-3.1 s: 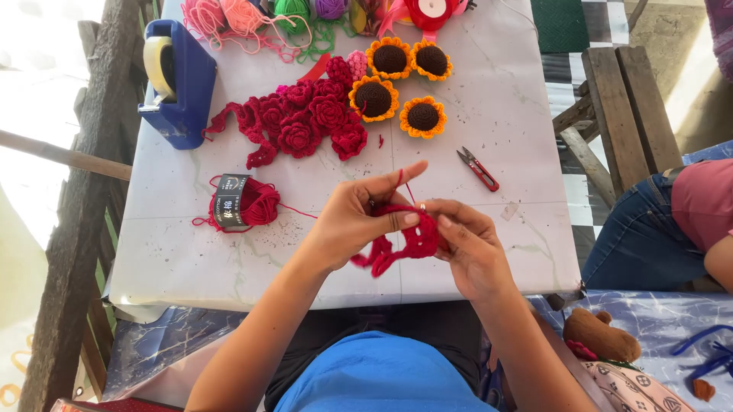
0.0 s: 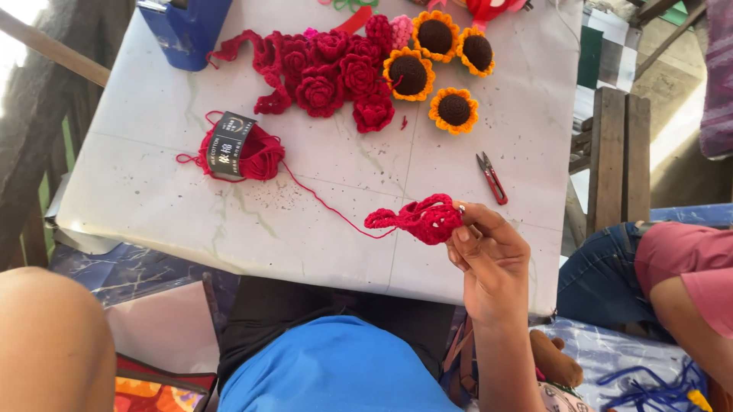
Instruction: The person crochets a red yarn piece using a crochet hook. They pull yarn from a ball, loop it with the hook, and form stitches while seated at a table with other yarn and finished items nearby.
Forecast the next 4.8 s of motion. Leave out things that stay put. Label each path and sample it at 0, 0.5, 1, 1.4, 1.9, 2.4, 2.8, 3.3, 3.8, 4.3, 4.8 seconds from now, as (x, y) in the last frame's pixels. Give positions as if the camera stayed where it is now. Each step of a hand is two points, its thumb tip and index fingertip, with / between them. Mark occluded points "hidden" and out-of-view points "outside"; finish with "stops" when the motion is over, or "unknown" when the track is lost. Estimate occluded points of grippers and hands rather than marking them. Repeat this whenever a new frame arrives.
red crochet piece: (426, 220) (427, 216) (433, 213) (442, 214) (447, 227) (428, 236) (434, 234) (437, 205) (437, 231) (426, 207) (438, 216)
orange-handled crochet hook: (465, 209) (464, 210) (467, 208) (464, 203) (461, 216) (447, 221) (451, 216) (463, 206) (484, 226) (480, 222) (452, 236)
right hand: (460, 231)/(462, 207) (461, 229)/(463, 205) (465, 228)/(467, 206) (461, 225)/(459, 202) (447, 229)/(456, 205) (433, 242)/(440, 216) (452, 223)/(445, 202) (463, 213)/(461, 190) (481, 227)/(486, 206) (480, 225)/(467, 209) (455, 210)/(453, 208)

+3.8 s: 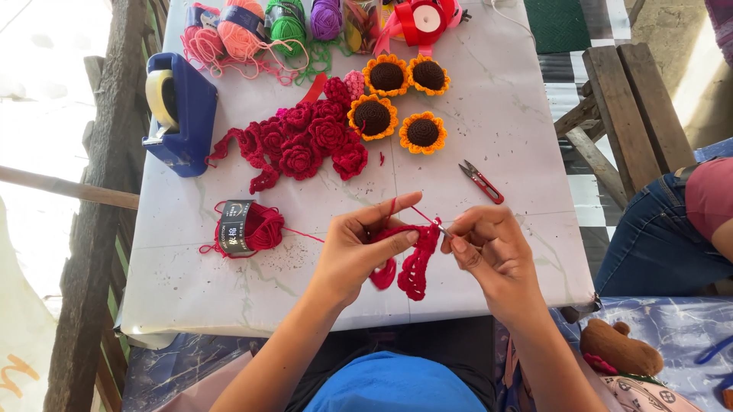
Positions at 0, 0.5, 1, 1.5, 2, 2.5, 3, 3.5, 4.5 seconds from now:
red crochet piece: (416, 254) (399, 235) (410, 240) (402, 252) (409, 256) (427, 234) (396, 252) (394, 265) (401, 227)
orange-handled crochet hook: (456, 237) (450, 235) (439, 252) (447, 242) (444, 232) (452, 245) (461, 244) (468, 239) (436, 230)
left hand: (421, 239)/(412, 198) (413, 231)/(408, 199) (420, 228)/(426, 201) (425, 236)/(415, 195) (409, 229)/(398, 187) (420, 236)/(421, 254) (408, 229)/(404, 187) (409, 220)/(406, 189) (423, 225)/(423, 213)
right hand: (454, 239)/(451, 218) (452, 237)/(432, 227) (434, 227)/(432, 226) (438, 240)/(424, 224) (440, 229)/(430, 217) (438, 241)/(426, 209) (454, 236)/(439, 212) (452, 230)/(429, 226) (434, 223)/(437, 216)

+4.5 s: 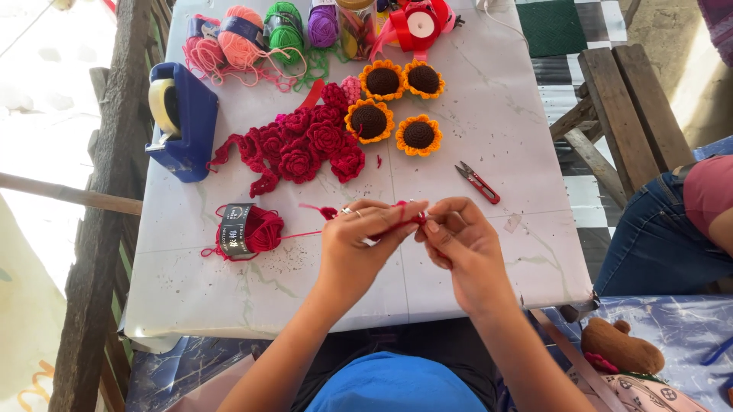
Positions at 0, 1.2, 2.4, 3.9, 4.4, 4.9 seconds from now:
red crochet piece: (395, 225) (383, 249) (391, 251) (389, 212) (409, 248) (404, 254)
orange-handled crochet hook: (431, 229) (452, 239) (441, 239) (431, 248) (448, 238) (443, 237)
left hand: (417, 224)/(417, 212) (403, 234)/(399, 203) (412, 230)/(409, 201) (414, 225)/(420, 236) (421, 232)/(418, 197) (424, 230)/(419, 204)
right hand: (429, 223)/(431, 215) (444, 236)/(427, 217) (438, 236)/(424, 215) (429, 230)/(415, 214) (432, 231)/(431, 225) (439, 233)/(425, 212)

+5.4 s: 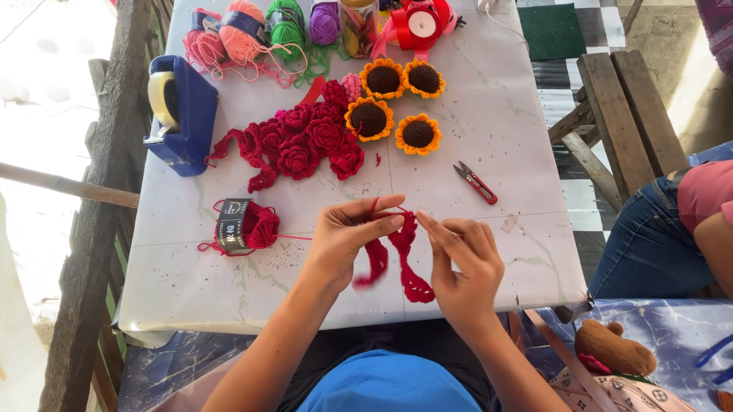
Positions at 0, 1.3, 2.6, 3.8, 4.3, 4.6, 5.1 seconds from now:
red crochet piece: (401, 246) (391, 257) (388, 251) (396, 253) (412, 250) (408, 250) (403, 237)
orange-handled crochet hook: (440, 233) (449, 234) (439, 225) (444, 234) (449, 233) (465, 240) (432, 231)
left hand: (403, 222)/(396, 201) (406, 220)/(402, 186) (396, 216)/(390, 188) (419, 241)/(412, 186) (412, 239)/(403, 185) (404, 228)/(404, 185) (417, 229)/(419, 185)
right hand: (438, 229)/(418, 213) (434, 231)/(420, 222) (434, 221)/(419, 207) (445, 229)/(431, 202) (445, 233)/(433, 215) (455, 235)/(433, 237) (435, 234)/(430, 235)

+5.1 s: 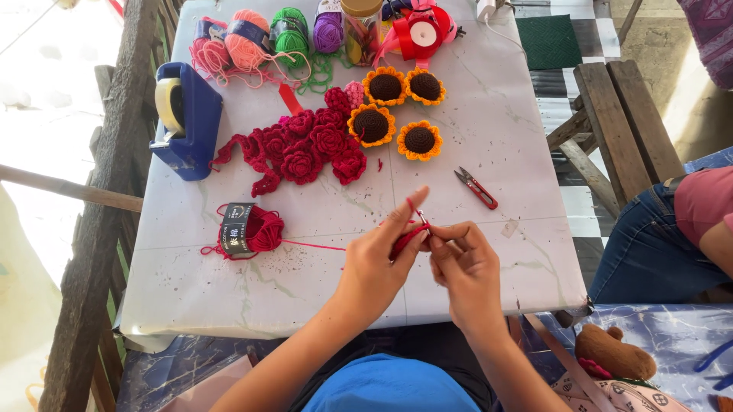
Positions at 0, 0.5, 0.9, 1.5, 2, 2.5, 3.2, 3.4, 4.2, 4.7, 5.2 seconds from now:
red crochet piece: (405, 240) (390, 244) (395, 236) (406, 265) (418, 241) (403, 242) (396, 240) (394, 226) (406, 233) stops
orange-handled crochet hook: (433, 235) (447, 242) (437, 237) (434, 251) (437, 226) (443, 233) (452, 234) (465, 237) (450, 232) (442, 233) (469, 249)
left hand: (418, 233)/(421, 189) (422, 235)/(409, 188) (420, 240)/(414, 197) (411, 245)/(416, 200) (414, 229)/(411, 195) (425, 233)/(419, 195) (409, 223)/(406, 193) (413, 228)/(409, 191) (409, 221)/(409, 196) (422, 231)/(418, 192) (412, 231)/(410, 200)
right hand: (436, 237)/(432, 238) (445, 243)/(430, 225) (433, 236)/(436, 226) (430, 252)/(412, 237) (434, 224)/(426, 201) (433, 225)/(421, 221) (454, 228)/(425, 217) (457, 230)/(429, 223) (446, 231)/(432, 215) (436, 225)/(442, 221) (449, 232)/(435, 215)

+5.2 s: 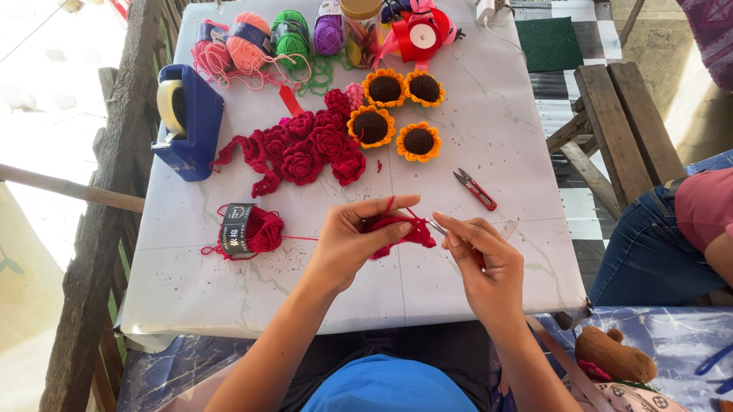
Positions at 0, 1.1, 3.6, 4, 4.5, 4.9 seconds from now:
red crochet piece: (407, 232) (414, 225) (396, 235) (399, 233) (399, 219) (397, 242)
orange-handled crochet hook: (467, 250) (442, 240) (452, 259) (448, 249) (431, 233) (449, 230)
left hand: (411, 231)/(409, 200) (412, 226)/(412, 198) (414, 221)/(412, 208) (414, 216)/(416, 200) (418, 222)/(428, 221) (403, 220)/(400, 193)

